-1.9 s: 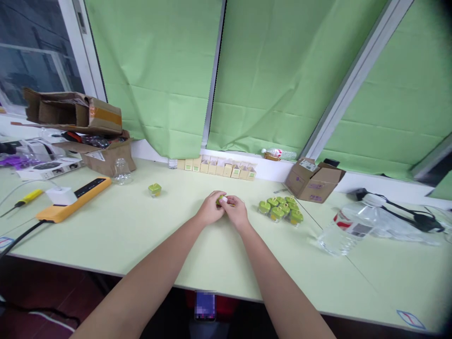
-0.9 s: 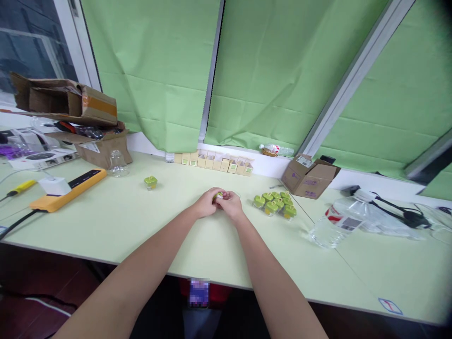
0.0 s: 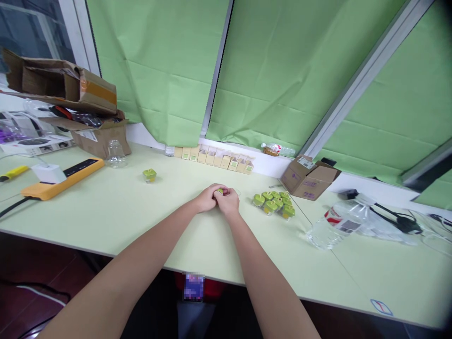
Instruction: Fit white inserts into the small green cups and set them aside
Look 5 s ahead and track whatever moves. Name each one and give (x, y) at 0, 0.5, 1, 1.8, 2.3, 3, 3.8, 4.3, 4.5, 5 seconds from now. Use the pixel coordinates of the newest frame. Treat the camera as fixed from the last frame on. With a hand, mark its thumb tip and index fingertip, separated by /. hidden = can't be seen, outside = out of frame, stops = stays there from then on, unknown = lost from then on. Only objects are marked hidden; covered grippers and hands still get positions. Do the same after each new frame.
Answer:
small green cup: (220, 192) (221, 191) (222, 191) (223, 191) (222, 191) (211, 188) (209, 185) (216, 185) stops
left hand: (215, 201)/(229, 191) (216, 201)/(227, 192) (218, 199)/(224, 186) (218, 201)/(228, 191) (220, 202)/(227, 191) (211, 191)/(216, 189) (211, 185)/(214, 183) (215, 189)/(220, 185) (217, 190)/(221, 186) (216, 182)/(221, 184)
right hand: (216, 193)/(223, 194) (217, 193)/(223, 193) (216, 191)/(217, 190) (218, 194)/(218, 197) (219, 195)/(218, 197) (219, 196)/(221, 189) (222, 199)/(220, 194) (217, 192)/(213, 187) (217, 192)/(213, 190) (219, 191)/(216, 192)

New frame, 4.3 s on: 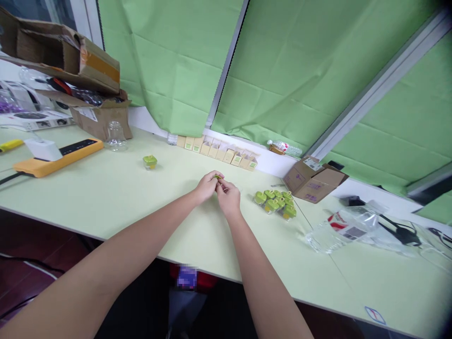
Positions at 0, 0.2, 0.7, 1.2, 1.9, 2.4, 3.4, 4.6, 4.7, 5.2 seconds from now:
left hand: (217, 182)/(223, 179) (219, 183)/(224, 179) (219, 175)/(223, 177) (218, 173)/(219, 176) (223, 181)/(222, 179) (217, 175)/(221, 174) (228, 176)/(228, 181) (224, 177)/(224, 180) stops
right hand: (219, 185)/(215, 180) (218, 185)/(215, 183) (221, 185)/(218, 185) (224, 181)/(225, 182) (225, 181)/(227, 181) (221, 182)/(220, 181) (227, 181)/(224, 181) stops

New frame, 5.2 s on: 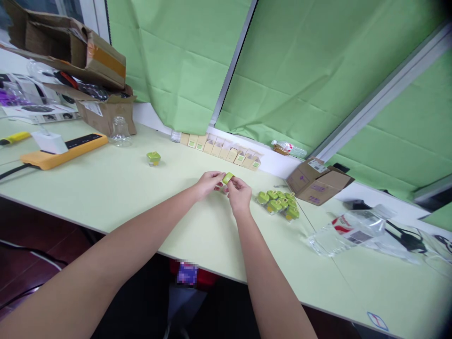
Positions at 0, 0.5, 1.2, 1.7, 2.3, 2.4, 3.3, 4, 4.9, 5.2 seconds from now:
small green cup: (227, 178) (213, 166) (217, 171) (218, 173) (218, 172) (218, 173) (219, 175) stops
small white insert: hidden (229, 188) (224, 189) (228, 180) stops
left hand: (228, 175)/(228, 179) (211, 162)/(212, 165) (216, 167)/(215, 172) (216, 168)/(215, 173) (217, 168)/(216, 173) (218, 168)/(216, 172) (219, 170)/(216, 175) (221, 170)/(218, 176) stops
right hand: (228, 179)/(227, 177) (224, 186)/(224, 181) (225, 194)/(224, 186) (225, 182)/(228, 176) (228, 180)/(233, 178) (228, 180)/(233, 178) (228, 179)/(231, 178) (229, 180)/(234, 179) (225, 179)/(230, 177) (225, 179)/(230, 177)

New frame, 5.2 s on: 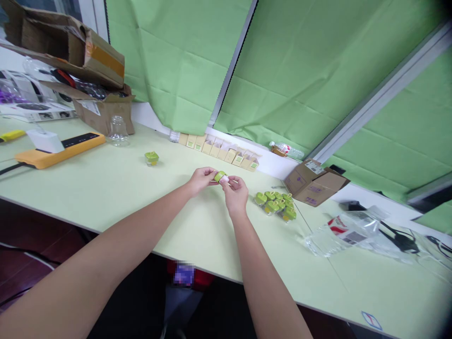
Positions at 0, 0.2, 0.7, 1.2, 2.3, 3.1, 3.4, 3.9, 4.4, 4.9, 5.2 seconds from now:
small white insert: (225, 180) (226, 178) (227, 177) (225, 179) (225, 178) (223, 175) (221, 174) (219, 173) stops

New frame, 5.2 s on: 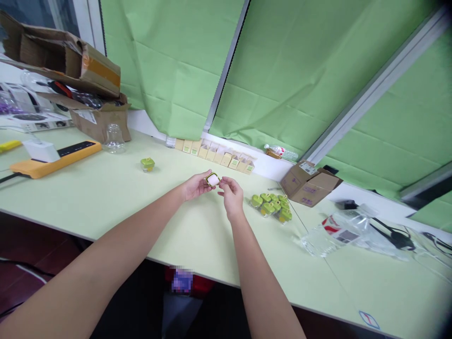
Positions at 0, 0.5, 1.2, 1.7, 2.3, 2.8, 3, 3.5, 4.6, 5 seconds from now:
small green cup: (213, 180) (213, 183) (217, 190) (215, 191) (212, 193) hidden hidden hidden (216, 194) (215, 194)
small white insert: (213, 180) (213, 183) (218, 187) (215, 188) hidden hidden hidden hidden (217, 191) (215, 191)
left hand: (212, 171)/(216, 178) (214, 173)/(217, 181) (221, 182)/(220, 187) (216, 178)/(218, 187) (213, 175)/(215, 189) (214, 174)/(215, 189) (219, 176)/(222, 189) stops
right hand: (223, 184)/(222, 178) (219, 181)/(220, 179) (221, 184)/(220, 185) (218, 183)/(218, 187) (213, 184)/(215, 187) (215, 183)/(216, 187) (221, 182)/(219, 187) (219, 183)/(218, 189) (226, 182)/(221, 191) (224, 182)/(222, 192)

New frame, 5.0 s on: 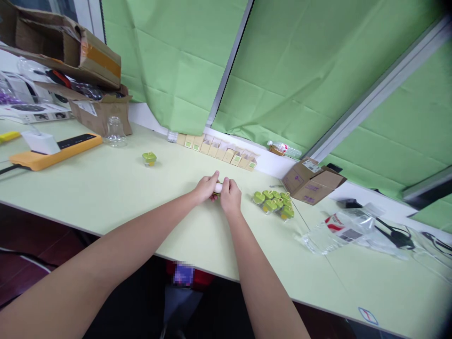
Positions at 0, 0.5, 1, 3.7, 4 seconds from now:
small green cup: (218, 190) (220, 189) (222, 189) (215, 180) (215, 180)
left hand: (221, 171)/(221, 186) (223, 173)/(222, 186) (225, 176)/(226, 187) (217, 170)/(218, 175) (217, 171)/(220, 171)
right hand: (227, 178)/(224, 188) (230, 178)/(225, 187) (232, 179)/(228, 189) (226, 163)/(224, 165) (218, 174)/(218, 175)

